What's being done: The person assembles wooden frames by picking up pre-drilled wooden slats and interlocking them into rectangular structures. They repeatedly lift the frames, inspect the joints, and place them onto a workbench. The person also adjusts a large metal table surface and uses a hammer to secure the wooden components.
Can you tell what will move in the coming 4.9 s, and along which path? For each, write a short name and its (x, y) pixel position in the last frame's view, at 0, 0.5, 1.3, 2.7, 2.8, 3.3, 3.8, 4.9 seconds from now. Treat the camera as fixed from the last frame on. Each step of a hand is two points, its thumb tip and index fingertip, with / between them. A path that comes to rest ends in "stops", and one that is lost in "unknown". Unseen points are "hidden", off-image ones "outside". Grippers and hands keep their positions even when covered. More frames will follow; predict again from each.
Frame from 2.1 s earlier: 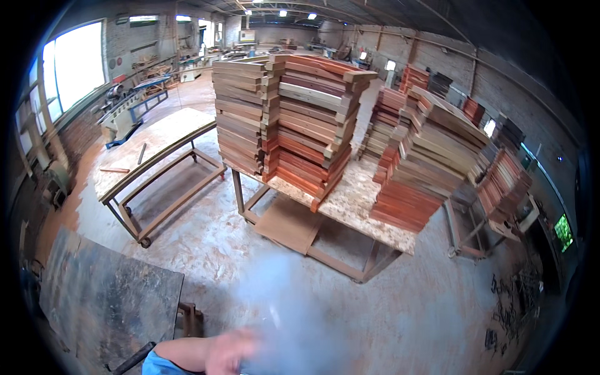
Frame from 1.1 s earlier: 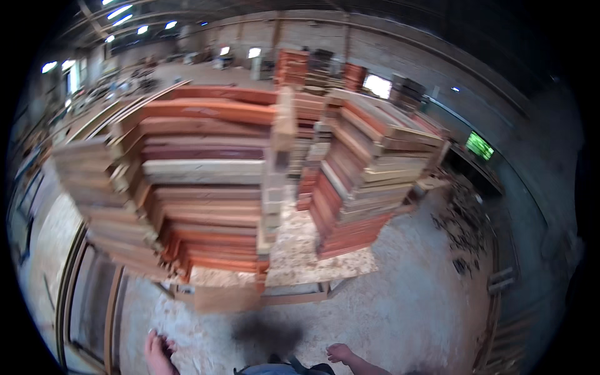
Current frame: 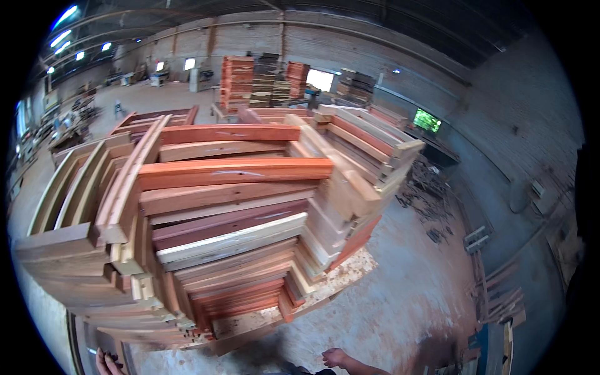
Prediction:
wooden frame with pale crossbars: (77, 187) (77, 187) (79, 198) hidden hidden (245, 347) (389, 352) (428, 317)
cigarette: (114, 359) (83, 338) hidden hidden hidden hidden (393, 329) (395, 270)
left hand: (105, 354)/(97, 346) (100, 346)/(94, 339) (47, 202)/(35, 199) unknown
right hand: (320, 359)/(320, 359) (323, 364)/(328, 361) (321, 359)/(322, 360) (319, 350)/(323, 353) (324, 338)/(325, 343) (413, 320)/(420, 293) (429, 354)/(428, 347) (438, 321)/(440, 325)

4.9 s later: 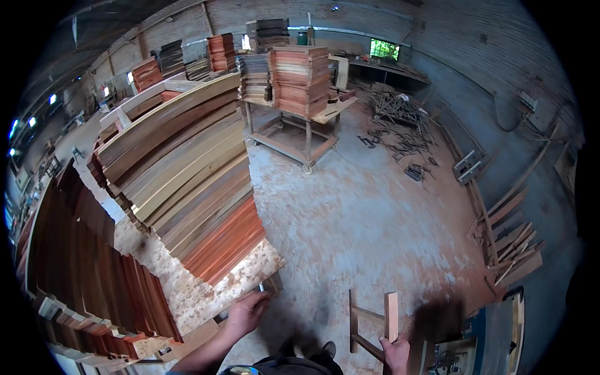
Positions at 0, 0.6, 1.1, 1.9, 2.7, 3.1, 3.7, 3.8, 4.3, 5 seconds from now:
wooden frame with pale crossbars: (373, 325) (378, 315) (370, 298) (354, 315) (379, 297) (383, 237) (322, 127) (312, 128) (287, 113) (279, 151)
cigarette: (262, 289) (385, 262) (381, 345) hidden hidden hidden hidden hidden hidden hidden
left hand: (266, 303)/(268, 296) (396, 331)/(398, 262) outside/(439, 344) (209, 358)/(201, 318) (313, 272)/(304, 266) (342, 239)/(331, 237) (332, 151)/(336, 157) (327, 147)/(330, 152) (308, 125)/(314, 125) (288, 159)/(294, 160)
right hand: (382, 338)/(389, 340) (384, 327)/(391, 327) (380, 316)/(381, 319) (364, 323)/(372, 322) (384, 306)/(389, 308) (380, 240)/(385, 244) (352, 139)/(351, 141) (343, 136)/(344, 141) (313, 136)/(313, 131) (322, 86)/(322, 85)

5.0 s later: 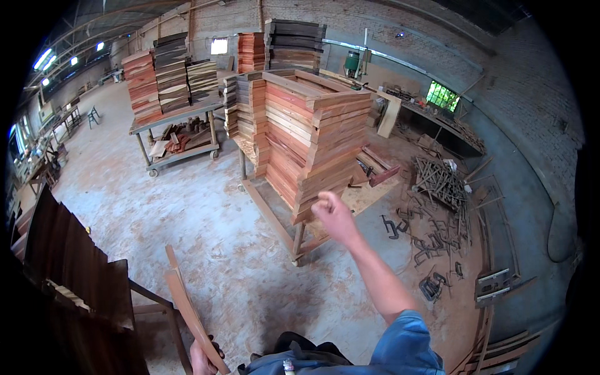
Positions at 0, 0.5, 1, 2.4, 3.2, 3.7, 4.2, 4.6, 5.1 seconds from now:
wooden frame with pale crossbars: (191, 314) (201, 278) (202, 272) (199, 278) (201, 296) (204, 314) (196, 323) (193, 346) (199, 341)
wooden frame with an olive-grey rail: (316, 86) (310, 85) (309, 87) (310, 91) (317, 77) (293, 78) (256, 81) (210, 209) (215, 272)
left hand: (198, 334)/(207, 339) (218, 317)/(225, 317) (223, 316)/(230, 317) (224, 319)/(229, 318) (224, 317)/(237, 314) (225, 331)/(236, 323) (229, 353)/(238, 341) (233, 364)/(240, 356) (242, 367)/(246, 368)
right hand: (314, 206)/(321, 196) (341, 100)/(349, 86) (328, 105)/(333, 100) (347, 91)/(349, 94) (356, 85)/(360, 88) unknown

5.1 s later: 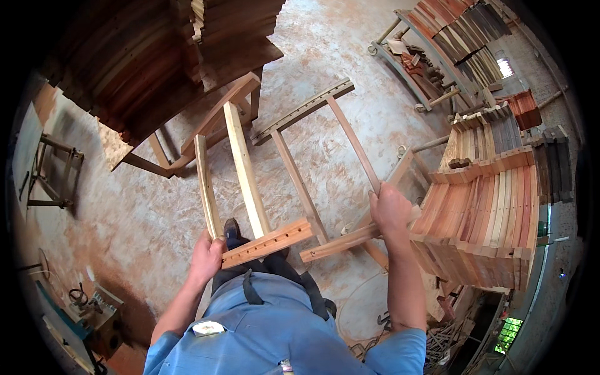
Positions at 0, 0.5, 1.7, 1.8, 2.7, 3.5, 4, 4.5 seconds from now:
wooden frame with pale crossbars: (232, 178) (245, 176) (257, 180) (256, 180) (216, 177) (227, 195) (219, 188) (255, 171)
wooden frame with an olive-grey rail: (326, 169) (324, 170) (328, 178) (327, 179) (372, 191) (324, 210) (325, 213) (308, 241)
left hand: (220, 238)/(220, 241) (227, 238)/(225, 242) (227, 230)/(218, 228) (227, 230)/(218, 228) (201, 233)/(207, 234) (211, 211)/(221, 225) (194, 202)/(211, 216) (233, 196)/(235, 200)
right hand: (373, 195)/(382, 196) (360, 210)/(371, 207) (346, 214)/(350, 219) (346, 214)/(349, 220) (363, 230)/(361, 234) (356, 227)/(359, 225) (352, 240)/(356, 237) (340, 246)/(342, 242)

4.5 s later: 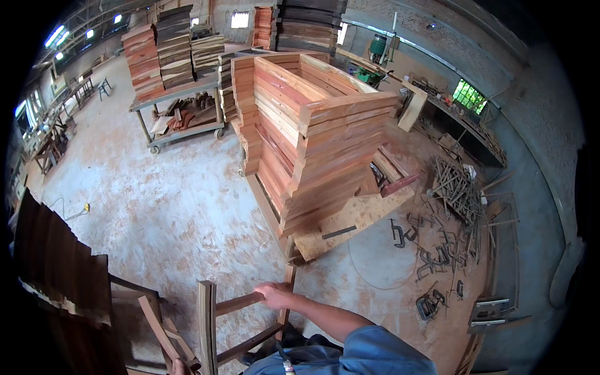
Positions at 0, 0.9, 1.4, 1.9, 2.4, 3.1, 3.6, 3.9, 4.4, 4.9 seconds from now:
wooden frame with pale crossbars: (169, 335) (220, 335) (217, 337) (198, 351) (192, 368) (188, 363) (190, 363) (192, 366) (189, 356) (191, 357)
wooden frame with an olive-grey rail: (244, 323) (253, 338) (250, 346) (225, 356) (215, 364) (209, 358) (211, 365) (211, 366) outside (212, 359)
reddish-brown wooden frame: (319, 82) (319, 82) (319, 82) (319, 82) (303, 81) (313, 7) (213, 249) (214, 319) (207, 338) (214, 325)
left hand: (177, 359)/(187, 357) (232, 368)/(230, 370) outside/(228, 366) (220, 374)/(219, 367) outside (206, 371)/(208, 367) (211, 372)/(210, 365) (212, 374)/(210, 366) (207, 368)/(210, 360) (210, 367)/(211, 361)
right hand: (263, 298)/(259, 295) (260, 308)/(257, 305) (256, 315)/(252, 313) (291, 152)/(292, 142) (306, 99)/(317, 93) outside (212, 241)/(218, 254) (230, 347)/(232, 340) (230, 364)/(224, 356) (231, 346)/(224, 339)

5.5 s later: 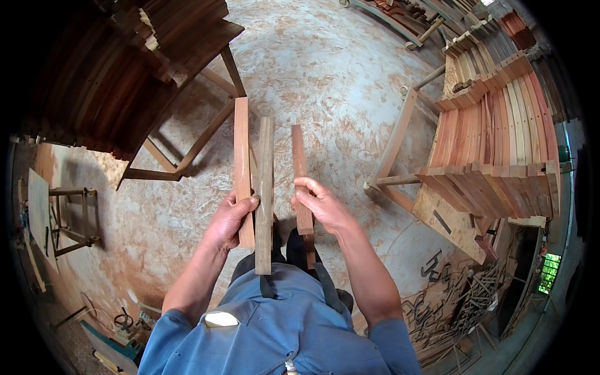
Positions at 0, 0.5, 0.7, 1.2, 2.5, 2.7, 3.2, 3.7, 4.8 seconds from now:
wooden frame with pale crossbars: (244, 172) (262, 178) (265, 187) (231, 180) (214, 140) (209, 136) (192, 170) (165, 192) (178, 251)
wooden frame with an olive-grey rail: (265, 195) (283, 199) (287, 209) (295, 225) (310, 242) (366, 257) hidden (565, 134) hidden
reddish-brown wooden frame: (302, 183) (296, 189) (288, 180) (277, 186) (263, 165) (256, 167) (230, 199) (224, 207) (218, 252)
left hand: (257, 200)/(259, 191) (280, 212)/(275, 199) (283, 219)/(278, 205) (243, 193)/(245, 192) (233, 148)/(236, 144) (226, 150)/(228, 143) (208, 176)/(214, 173) (196, 213)/(195, 199) (203, 254)/(197, 244)
right hand: (298, 190)/(295, 182) (293, 182)/(281, 192) (277, 191)/(274, 197) (296, 234)/(295, 226) (309, 263)/(315, 263) (375, 266)/(371, 274) unknown

